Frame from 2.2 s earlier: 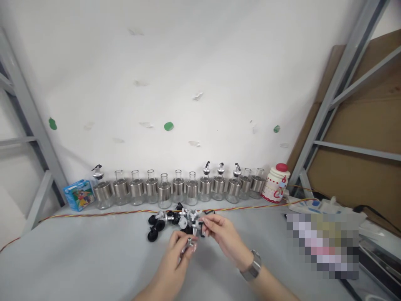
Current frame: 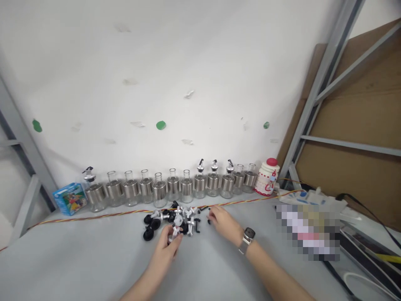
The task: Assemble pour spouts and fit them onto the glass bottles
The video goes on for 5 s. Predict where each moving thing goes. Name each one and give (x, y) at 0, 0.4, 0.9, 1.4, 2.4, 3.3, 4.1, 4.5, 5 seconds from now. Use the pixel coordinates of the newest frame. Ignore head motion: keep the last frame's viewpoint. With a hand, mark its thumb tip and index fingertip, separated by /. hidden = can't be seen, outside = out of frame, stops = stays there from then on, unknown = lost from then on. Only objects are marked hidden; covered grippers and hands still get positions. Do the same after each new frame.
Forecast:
silver pour spout with black stopper: (174, 234) (173, 232) (178, 239) (178, 239) (175, 247) (178, 240) (184, 245) (187, 250) (188, 248)
small black spout lever: hidden (211, 210) (210, 215) (190, 242) (185, 240) (191, 225) (194, 235) (194, 237) (192, 241)
left hand: (185, 231)/(180, 231) (183, 231)/(178, 228) (187, 235)/(184, 231) (188, 233)/(187, 238) (184, 231)/(181, 239) (183, 230)/(182, 231) (190, 243)/(188, 243) (186, 235)/(193, 243) (195, 251)/(197, 248)
right hand: (211, 215)/(209, 218) (220, 213)/(211, 210) (215, 215)/(211, 215) (196, 245)/(194, 236) (183, 245)/(187, 248) (195, 221)/(196, 232) (200, 229)/(202, 237) (202, 232)/(202, 237) (198, 235)/(200, 242)

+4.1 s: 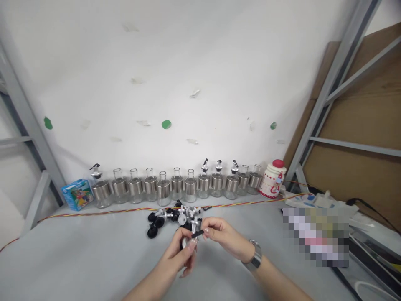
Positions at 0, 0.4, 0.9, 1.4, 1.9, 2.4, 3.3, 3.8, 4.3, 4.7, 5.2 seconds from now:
silver pour spout with black stopper: (187, 244) (190, 249) (191, 248) (190, 251) (189, 249) (189, 248) (190, 252) (191, 255) (187, 250) (187, 246) (189, 254)
small black spout lever: (198, 234) (198, 237) (196, 240) (196, 248) (196, 246) (194, 246) (197, 247) (197, 253) (193, 247) (194, 245) (195, 243)
left hand: (194, 242)/(192, 242) (190, 234)/(197, 243) (199, 250)/(201, 248) (200, 259)/(199, 249) (194, 249)/(199, 249) (192, 250)/(199, 249) (195, 253)/(198, 249) (197, 258)/(200, 252) (191, 250)/(194, 250) (193, 243)/(192, 251) (192, 239)/(189, 251)
right hand: (205, 229)/(206, 237) (206, 232)/(206, 237) (202, 235)/(204, 241) (204, 244)/(206, 249) (203, 243)/(206, 247) (202, 242)/(205, 244) (204, 245)/(206, 249) (203, 246)/(208, 251) (200, 240)/(201, 245) (198, 235)/(195, 229) (199, 238)/(192, 226)

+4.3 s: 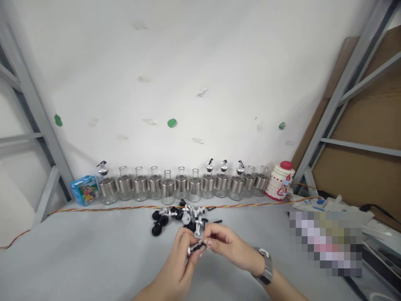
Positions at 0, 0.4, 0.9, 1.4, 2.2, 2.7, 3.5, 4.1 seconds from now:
silver pour spout with black stopper: (193, 249) (193, 245) (195, 253) (188, 254) (196, 243) (195, 237) (172, 220) (183, 228)
left hand: (197, 250)/(199, 250) (198, 243)/(197, 251) (198, 239)/(194, 250) (197, 234)/(191, 247) (198, 232)/(202, 231) (200, 235)/(200, 232) (181, 217)/(181, 211) (188, 233)/(183, 209)
right hand: (206, 241)/(207, 246) (204, 235)/(200, 229) (205, 238)/(198, 226) (209, 222)/(197, 222) (198, 232)/(200, 233) (199, 227)/(198, 229) (191, 188)/(197, 179) (185, 228)/(181, 221)

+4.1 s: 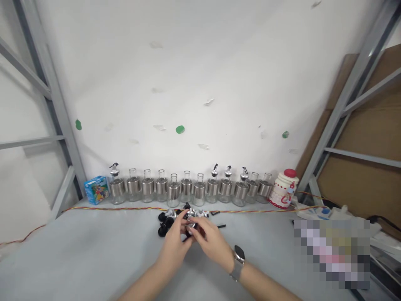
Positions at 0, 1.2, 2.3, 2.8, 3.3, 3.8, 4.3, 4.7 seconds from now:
silver pour spout with black stopper: (190, 228) (239, 212) stops
silver spout top: hidden (203, 232) (203, 230) (198, 233) (200, 233) (196, 239) (194, 245) (196, 247)
black spout stopper: hidden (191, 232) (195, 236) (189, 236) (194, 233) (189, 237) (189, 244) (189, 245)
left hand: (193, 235)/(189, 212) (189, 238)/(191, 230) (195, 224)/(197, 230) (189, 220)/(185, 228) (194, 225)/(195, 234) (189, 226)/(192, 232) (189, 231)/(195, 239) (190, 235)/(195, 245)
right hand: (191, 230)/(187, 222) (210, 233)/(203, 227) (204, 226)/(204, 225) (201, 235)/(196, 230) (205, 232)/(205, 242) (202, 245)/(195, 247) (202, 250)/(195, 253) (200, 252)/(207, 264)

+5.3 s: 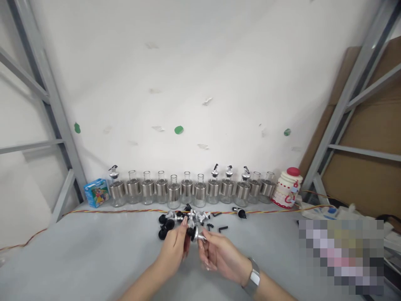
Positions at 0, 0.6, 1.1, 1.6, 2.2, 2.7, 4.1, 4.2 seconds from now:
silver spout top: (199, 235) (194, 238) (194, 244) (193, 242) (198, 235) (185, 223) (190, 237) (191, 237)
black spout stopper: (190, 233) (189, 237) hidden hidden hidden (181, 228) (187, 242) (187, 243)
left hand: (185, 222)/(189, 248) (189, 223)/(191, 238) (194, 228)/(195, 245) (193, 228)/(195, 241) (200, 233)/(201, 227) (183, 215)/(191, 221) (191, 221)/(196, 236) (191, 223)/(197, 240)
right hand: (204, 227)/(201, 246) (197, 242)/(197, 243) (196, 253)/(200, 247) (196, 251)/(201, 246) (203, 239)/(203, 237) (216, 223)/(211, 222) (203, 235)/(202, 230) (202, 236)/(201, 232)

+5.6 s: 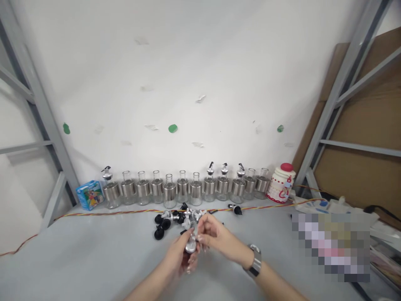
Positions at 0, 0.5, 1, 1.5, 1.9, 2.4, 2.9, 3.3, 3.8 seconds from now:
silver spout top: (191, 244) (187, 231) (185, 230) (184, 232) (183, 231) (188, 238) (186, 238) (188, 239) (195, 252)
black spout stopper: (185, 253) (183, 238) (182, 238) (180, 240) (182, 242) (185, 245) (183, 245) (185, 248) (191, 258)
small black spout lever: (220, 225) (220, 226) (221, 218) (218, 220) (209, 231) (200, 236) (198, 239) (202, 244) (200, 245)
right hand: (200, 235)/(202, 229) (218, 232)/(218, 222) (216, 209)/(213, 209) (213, 209)/(209, 214) (205, 222)/(203, 226) (199, 229)/(197, 230) (197, 232)/(197, 234) (202, 240)/(207, 245) (203, 238)/(207, 243)

